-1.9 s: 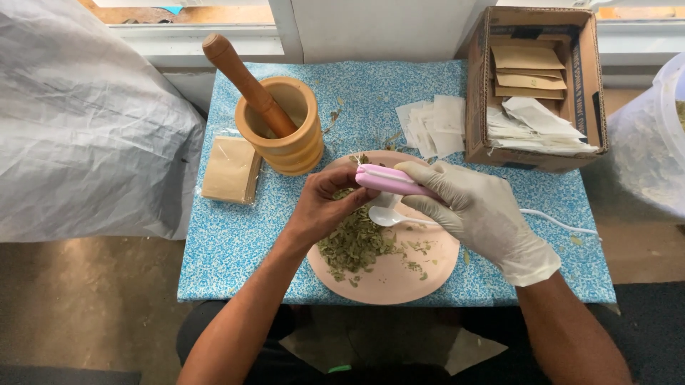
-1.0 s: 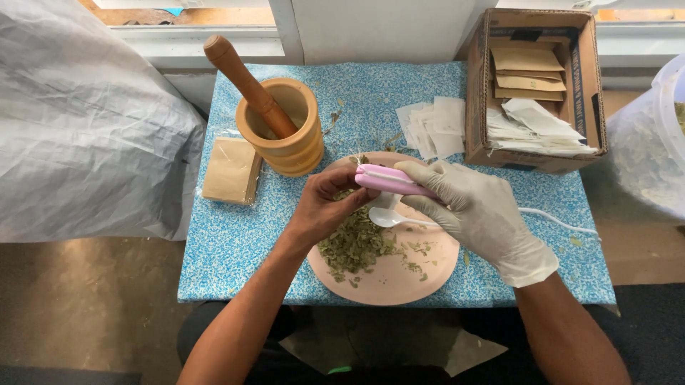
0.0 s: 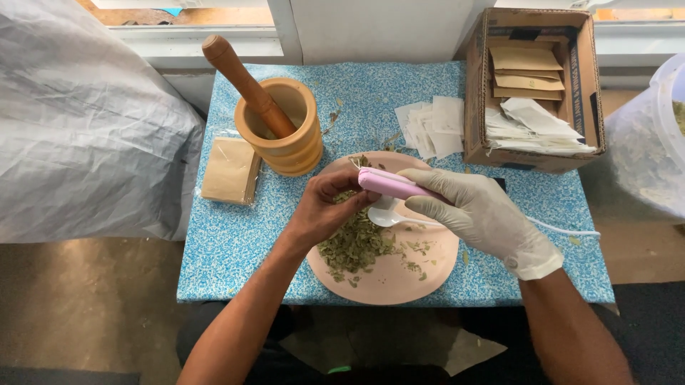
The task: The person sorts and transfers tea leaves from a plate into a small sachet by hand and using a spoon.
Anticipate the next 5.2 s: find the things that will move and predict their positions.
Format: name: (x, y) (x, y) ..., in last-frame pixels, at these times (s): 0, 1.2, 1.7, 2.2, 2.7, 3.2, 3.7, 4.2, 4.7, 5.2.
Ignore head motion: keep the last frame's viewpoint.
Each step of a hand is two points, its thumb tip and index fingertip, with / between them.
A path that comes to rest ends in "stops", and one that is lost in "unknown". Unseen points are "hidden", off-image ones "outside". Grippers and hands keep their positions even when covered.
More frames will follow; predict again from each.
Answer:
pink heat sealer: (412, 189) (484, 178) (540, 195) (546, 202) (545, 207) (551, 219) stops
white tea sachet: (384, 200) (380, 185) (376, 184) (377, 184) (378, 187) (396, 208) (391, 203) (388, 206) (453, 149) (518, 94)
left hand: (375, 197)/(380, 187) (371, 190)/(372, 189) (366, 189)/(370, 185) (365, 191)/(368, 185) (367, 193)/(370, 187) (386, 213)/(386, 213) (382, 208)/(386, 205) (385, 209)/(388, 200) (366, 188)/(377, 173) (344, 174)/(363, 173)
right hand: (404, 203)/(399, 172) (473, 185)/(459, 149) (532, 206)/(542, 176) (536, 215)/(554, 197) (531, 215)/(562, 199) (398, 225)/(376, 170) (381, 210)/(382, 191) (396, 200)/(388, 193) (471, 148)/(468, 138) (528, 84)/(539, 90)

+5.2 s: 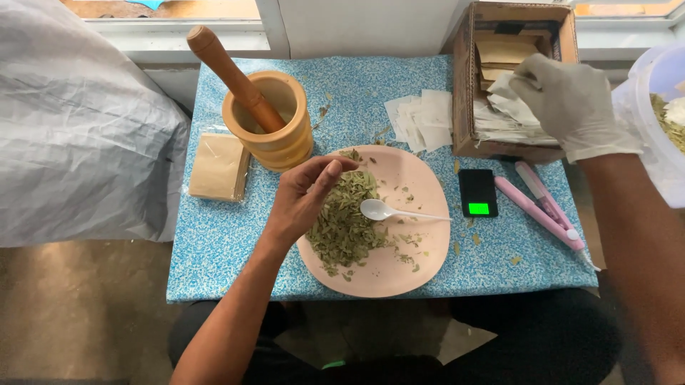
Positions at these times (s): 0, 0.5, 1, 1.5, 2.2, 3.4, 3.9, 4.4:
white tea sachet: (506, 87) (503, 102) stops
white plastic spoon: (391, 212) (391, 212) (391, 212) (392, 212) (365, 194) (376, 156) (372, 166) (368, 154)
pile of dried tea leaves: (346, 219) (346, 219) (346, 219) (346, 219) (330, 227) (336, 219) (331, 223) (324, 224)
left hand: (339, 167)/(357, 166) (326, 163)/(343, 164) (324, 162)/(338, 161) (320, 174)/(333, 167) (316, 176)/(326, 168) stops
right hand: (515, 76)/(526, 82) (494, 112)/(505, 122) (441, 168)/(435, 162) (401, 221)/(411, 212) (377, 185)/(381, 189) (391, 157)/(387, 146) (389, 161)/(380, 154) (383, 152)/(384, 152)

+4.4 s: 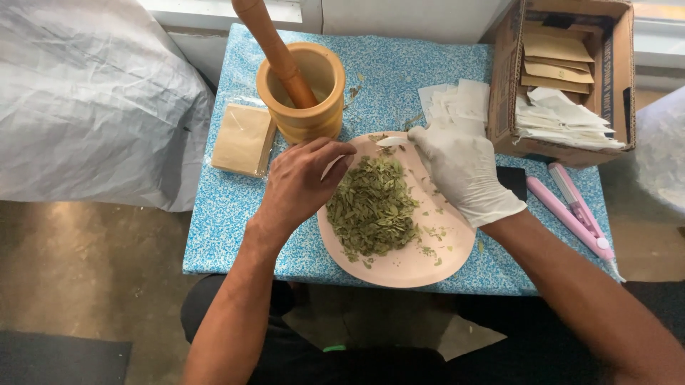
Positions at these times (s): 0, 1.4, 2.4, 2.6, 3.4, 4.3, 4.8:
white plastic spoon: (402, 140) (409, 199) (422, 195) (413, 182) (383, 175) (415, 207) (374, 153)
left hand: (347, 159)/(358, 152) (347, 156)/(357, 151) (348, 159)/(358, 154) (347, 159)/(357, 155) (344, 158)/(354, 154) (344, 157)/(354, 151) (332, 155)/(342, 151)
right hand: (418, 140)/(418, 140) (428, 195)/(422, 198) (450, 197)/(433, 193) (437, 183)/(420, 178) (404, 171)/(391, 171) (445, 196)/(435, 204) (391, 151)/(377, 152)

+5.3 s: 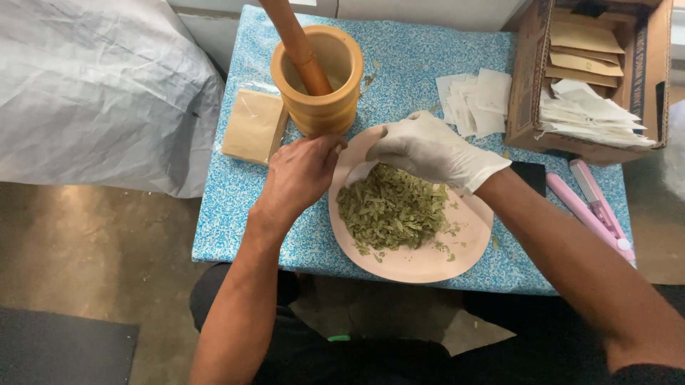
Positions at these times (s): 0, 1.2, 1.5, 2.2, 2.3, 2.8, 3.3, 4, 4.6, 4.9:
white plastic spoon: (369, 167) (442, 149) (416, 144) (448, 184) (450, 193) (474, 204) (472, 205) (488, 191) (468, 214) (464, 199)
left hand: (335, 150)/(345, 145) (334, 154)/(346, 152) (335, 154)/(346, 152) (336, 159)/(347, 151) (337, 159)/(347, 151) (344, 159)/(344, 154) stops
right hand: (380, 155)/(367, 161) (466, 150)/(446, 135) (434, 140)/(417, 140) (473, 183)/(464, 184) (470, 190)/(463, 192) (504, 203)/(484, 196) (501, 203)/(480, 203) (516, 200)/(501, 186) (481, 217)/(475, 214) (485, 204)/(470, 194)

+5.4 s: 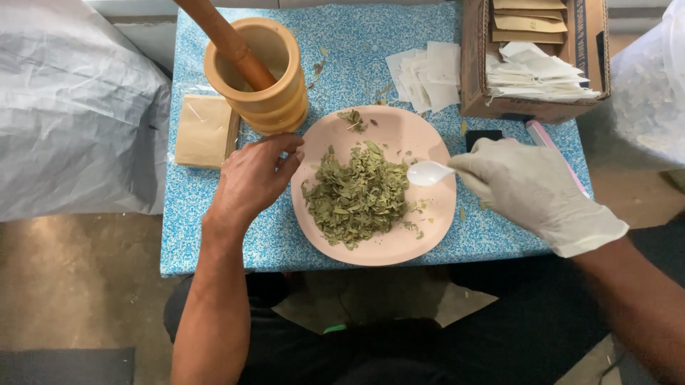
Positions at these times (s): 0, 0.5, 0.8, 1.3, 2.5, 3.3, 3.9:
white plastic spoon: (442, 171) (416, 217) (405, 199) (390, 173) (408, 247) (389, 210) (402, 186)
right hand: (457, 166)/(454, 173) (429, 211)/(435, 213) (416, 195)/(418, 196) (423, 163)/(408, 164) (426, 234)/(428, 231) (403, 209)/(398, 205) (431, 180)/(418, 177)

